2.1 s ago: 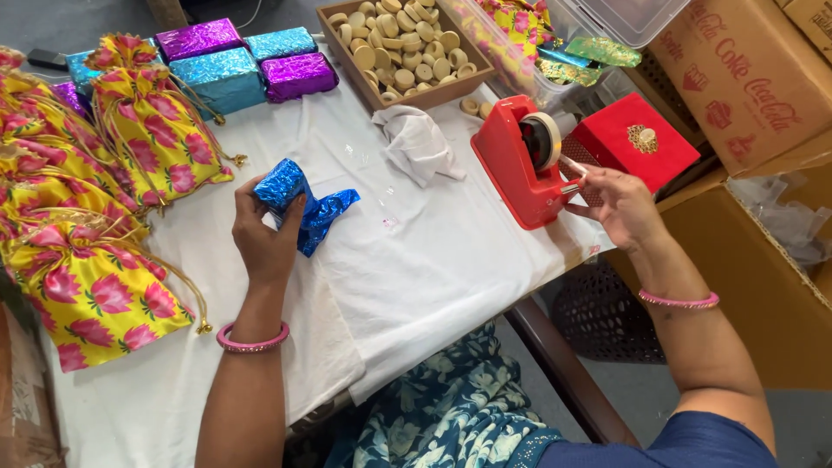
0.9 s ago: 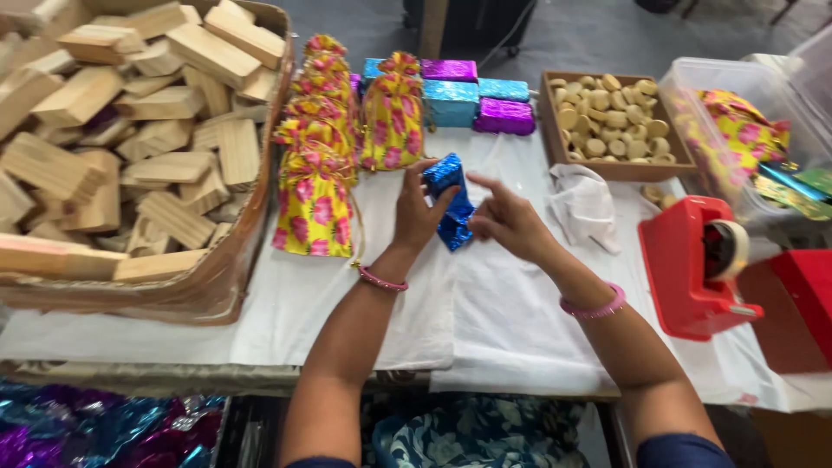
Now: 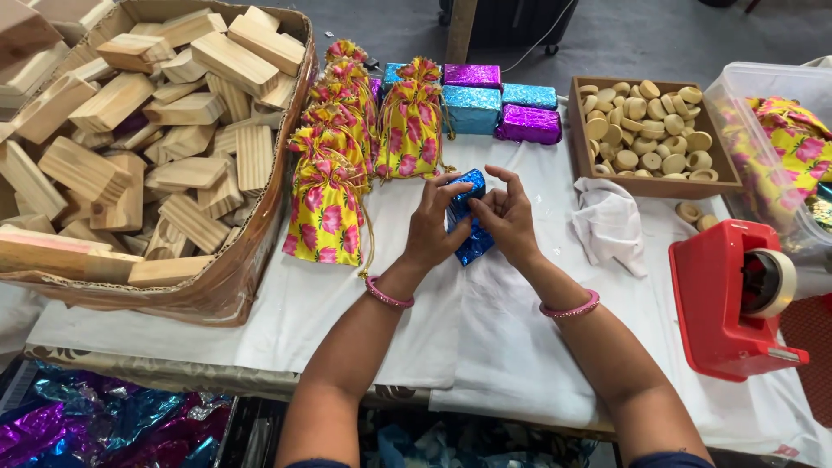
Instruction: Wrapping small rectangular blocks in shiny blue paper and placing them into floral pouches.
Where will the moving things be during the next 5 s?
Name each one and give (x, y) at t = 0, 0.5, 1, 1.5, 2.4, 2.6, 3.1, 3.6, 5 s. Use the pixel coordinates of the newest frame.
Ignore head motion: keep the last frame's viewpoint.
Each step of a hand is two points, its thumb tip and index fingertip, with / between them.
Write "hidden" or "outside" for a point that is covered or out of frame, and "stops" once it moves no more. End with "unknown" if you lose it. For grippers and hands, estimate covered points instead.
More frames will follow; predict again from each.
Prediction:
block wrapped in shiny blue foil: (468, 212) (461, 207) (469, 169) (457, 203) (476, 206) (474, 207) (472, 214) (465, 207) (451, 197)
left hand: (468, 216)/(466, 185) (456, 196)/(443, 174) (449, 202)/(416, 158) (465, 216)/(456, 181) (479, 228)/(452, 177) (482, 230)/(450, 178) (481, 232)/(458, 179) (471, 217)/(451, 175) (462, 202)/(425, 159)
right hand: (472, 203)/(484, 169) (484, 212)/(492, 193) (456, 214)/(465, 187) (459, 217)/(483, 190) (471, 219)/(488, 200) (500, 189)/(521, 163) (490, 212)/(503, 156) (492, 213)/(497, 178) (466, 214)/(471, 212)

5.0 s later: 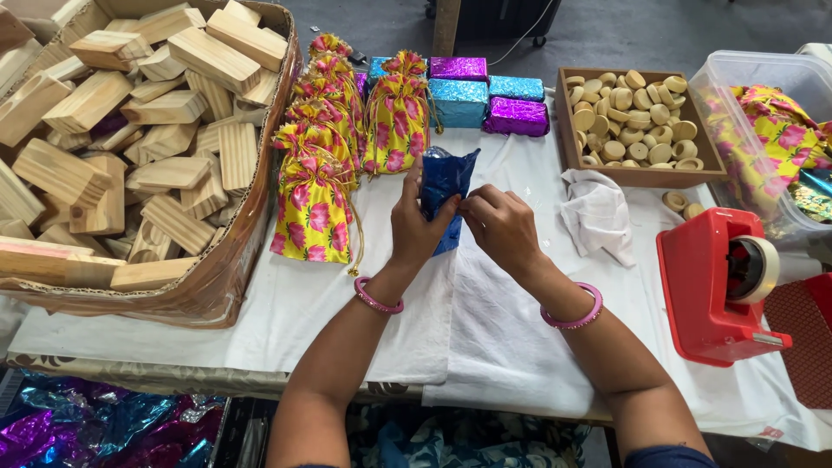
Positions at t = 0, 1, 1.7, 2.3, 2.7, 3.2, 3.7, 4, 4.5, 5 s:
block wrapped in shiny blue foil: (445, 192) (398, 175) (440, 189) (467, 206) (472, 210) (459, 188) (457, 188) (465, 193) (472, 203) (471, 202)
left hand: (455, 197)/(417, 154) (405, 168)/(372, 148) (448, 191)/(401, 146) (472, 217)/(442, 163) (475, 222)/(446, 203) (461, 204)/(437, 190) (455, 200)/(440, 182) (463, 208)/(441, 179) (471, 222)/(448, 197) (477, 223)/(458, 195)
right hand: (460, 209)/(465, 207) (464, 212)/(464, 208) (494, 177)/(502, 159) (466, 218)/(479, 185) (483, 236)/(491, 202) (477, 194)/(510, 169) (468, 205)/(478, 181) (466, 214)/(495, 178) (454, 221)/(473, 189) (482, 195)/(494, 181)

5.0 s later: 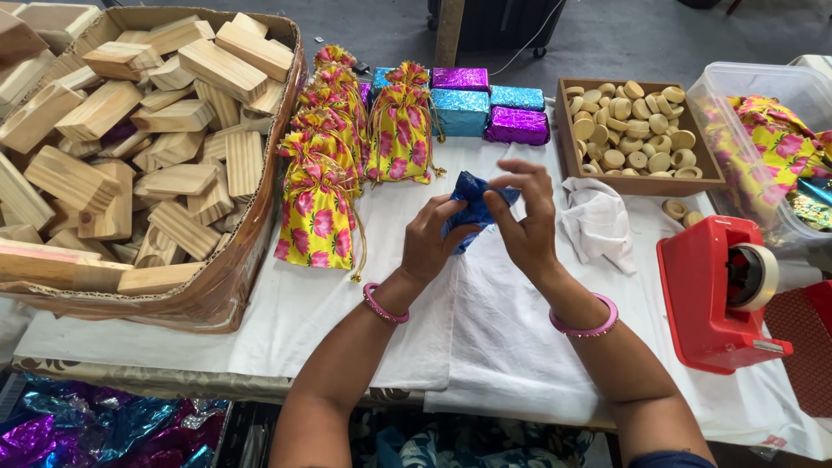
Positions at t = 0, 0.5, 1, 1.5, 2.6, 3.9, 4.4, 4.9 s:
left hand: (477, 228)/(458, 201) (470, 214)/(456, 194) (466, 213)/(457, 197) (466, 213)/(443, 183) (470, 219)/(448, 188) (470, 223)/(453, 202) (467, 216)/(462, 204) (468, 214)/(465, 202)
right hand: (482, 201)/(494, 187) (483, 211)/(498, 197) (476, 212)/(476, 205) (479, 215)/(472, 214) (485, 202)/(500, 171) (478, 206)/(478, 175) (480, 205)/(478, 188) (479, 204)/(478, 194)

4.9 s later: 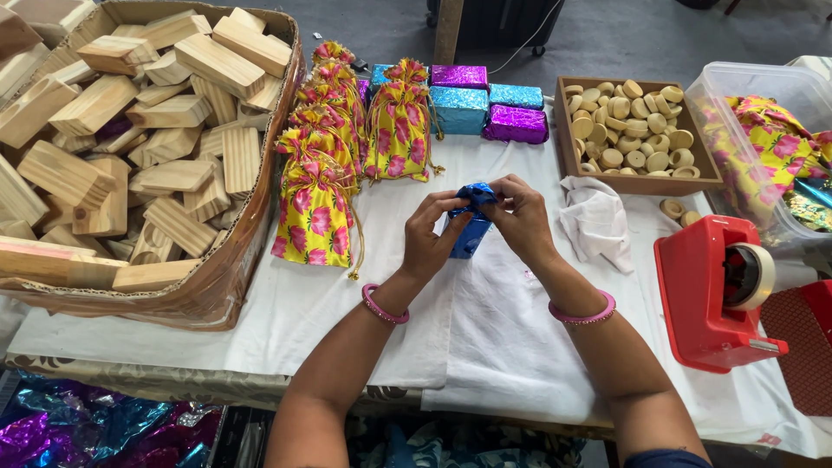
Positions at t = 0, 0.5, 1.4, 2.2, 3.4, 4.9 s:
left hand: (469, 214)/(466, 202) (464, 212)/(450, 188) (462, 209)/(444, 176) (459, 222)/(465, 195) (458, 213)/(459, 184) (458, 215)/(465, 196)
right hand: (480, 203)/(479, 194) (477, 208)/(474, 191) (468, 221)/(467, 194) (490, 215)/(474, 200) (471, 214)/(467, 201) (479, 210)/(475, 203)

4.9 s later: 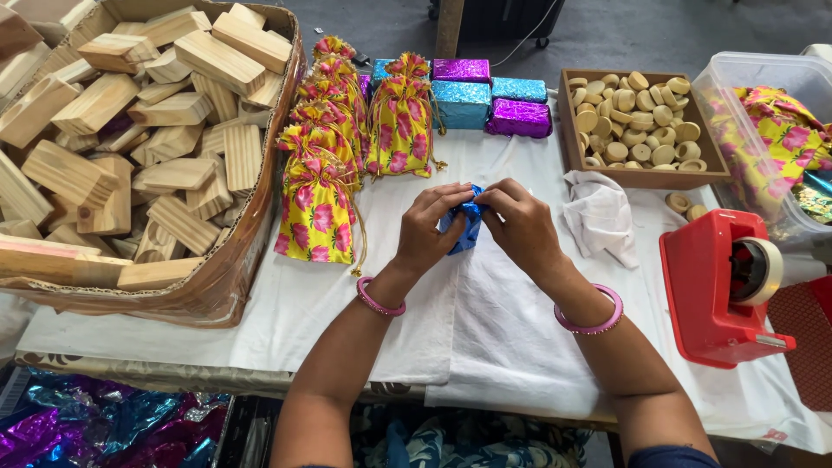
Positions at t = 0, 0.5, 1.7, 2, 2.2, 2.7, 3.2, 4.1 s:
left hand: (462, 212)/(469, 193) (458, 211)/(470, 193) (457, 214)/(470, 192) (458, 218)/(475, 197) (458, 217)/(475, 197) (468, 223)/(485, 217) stops
right hand: (483, 207)/(479, 199) (471, 219)/(478, 203) (471, 217)/(472, 209) (475, 219)/(473, 210) (498, 201)/(489, 192) (493, 200)/(482, 188) (489, 199)/(485, 185) (496, 194)/(494, 173)

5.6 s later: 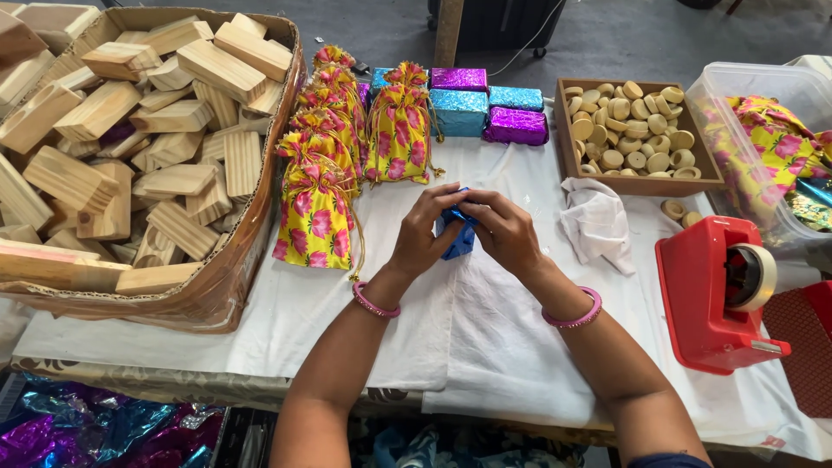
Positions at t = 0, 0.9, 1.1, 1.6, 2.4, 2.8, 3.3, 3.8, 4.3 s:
left hand: (460, 223)/(461, 196) (450, 218)/(463, 206) (450, 217)/(463, 208) (449, 219)/(463, 206) (456, 211)/(445, 182) (454, 206)/(446, 180) (457, 206)/(449, 182) (461, 216)/(450, 183) (461, 218)/(458, 190)
right hand: (473, 218)/(465, 206) (468, 224)/(463, 219) (468, 224)/(465, 221) (466, 228)/(466, 223) (462, 239)/(463, 235) (461, 236)/(465, 228) (456, 241)/(463, 236) (467, 229)/(468, 227) (471, 214)/(467, 211)

